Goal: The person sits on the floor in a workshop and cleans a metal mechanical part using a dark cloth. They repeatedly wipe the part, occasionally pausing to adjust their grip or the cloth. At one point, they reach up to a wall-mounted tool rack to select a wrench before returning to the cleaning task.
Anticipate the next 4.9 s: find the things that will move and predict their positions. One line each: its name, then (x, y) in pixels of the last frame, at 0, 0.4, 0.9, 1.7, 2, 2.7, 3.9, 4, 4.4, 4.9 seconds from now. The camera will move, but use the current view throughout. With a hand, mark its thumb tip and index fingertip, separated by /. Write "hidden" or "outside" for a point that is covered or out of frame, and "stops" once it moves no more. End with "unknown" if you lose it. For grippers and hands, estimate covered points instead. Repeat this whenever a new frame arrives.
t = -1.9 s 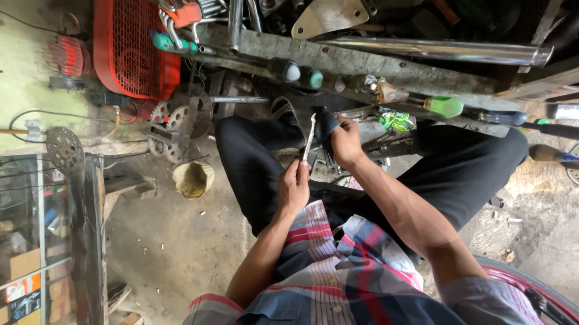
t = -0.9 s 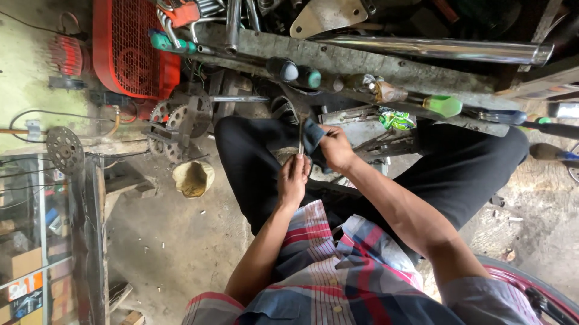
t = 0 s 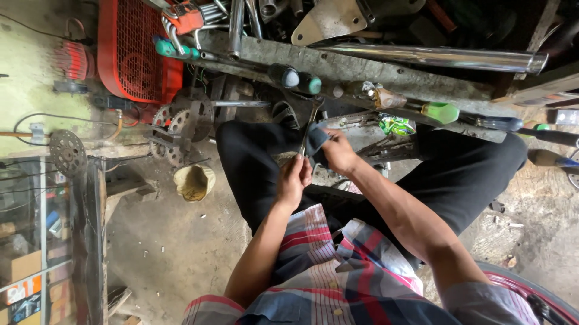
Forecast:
silver combination wrench: (306, 138) (314, 146) (308, 140) (289, 153) (279, 150) (258, 141) (269, 150) (282, 147) (283, 144) (286, 145)
dark blue-grey cloth: (316, 143) (327, 142) (316, 152) (299, 167) (294, 165) (313, 142) (310, 142) (306, 147) (303, 142) (304, 139)
left hand: (298, 156)/(307, 168) (303, 164)/(307, 176) (298, 165)/(302, 176) (289, 145)/(284, 143) (267, 139)/(268, 142) (241, 144)/(245, 138) (283, 146)/(278, 137) (293, 148)/(289, 135) (293, 145)/(290, 138) (296, 142)/(289, 136)
right hand: (314, 131)/(313, 144) (325, 126)/(321, 125) (311, 140)/(308, 147) (302, 170)/(299, 160) (297, 168)/(296, 154) (310, 136)/(304, 139) (311, 137)/(309, 128) (309, 142)/(305, 132) (310, 143)/(306, 133) (311, 140)/(311, 122)

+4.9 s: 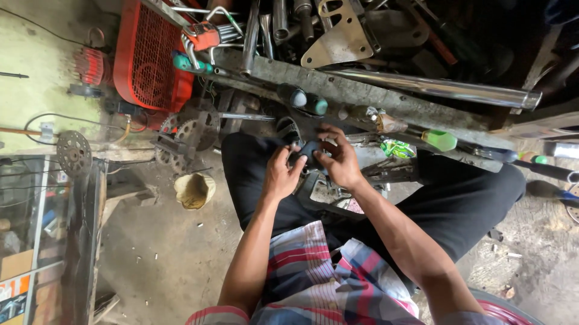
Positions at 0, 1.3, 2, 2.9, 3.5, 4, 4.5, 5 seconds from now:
silver combination wrench: (292, 158) (292, 187) (298, 171) (270, 150) (292, 158) (290, 157) (291, 151) (299, 146)
dark blue-grey cloth: (310, 153) (308, 160) (311, 158) (323, 152) (326, 158) (319, 168) (318, 169) (320, 164)
left hand: (302, 156)/(296, 150) (298, 170)/(302, 176) (295, 170)/(297, 170) (278, 151)/(282, 144) (312, 156)/(316, 149) (309, 154)/(312, 144) (307, 148)/(306, 141) (306, 149)/(299, 134)
right hand: (316, 155)/(318, 138) (315, 160)/(316, 138) (316, 167)/(326, 122) (326, 163)/(335, 116) (338, 153)/(333, 114) (324, 175)/(314, 162) (322, 176)/(315, 177) (325, 159)/(315, 157)

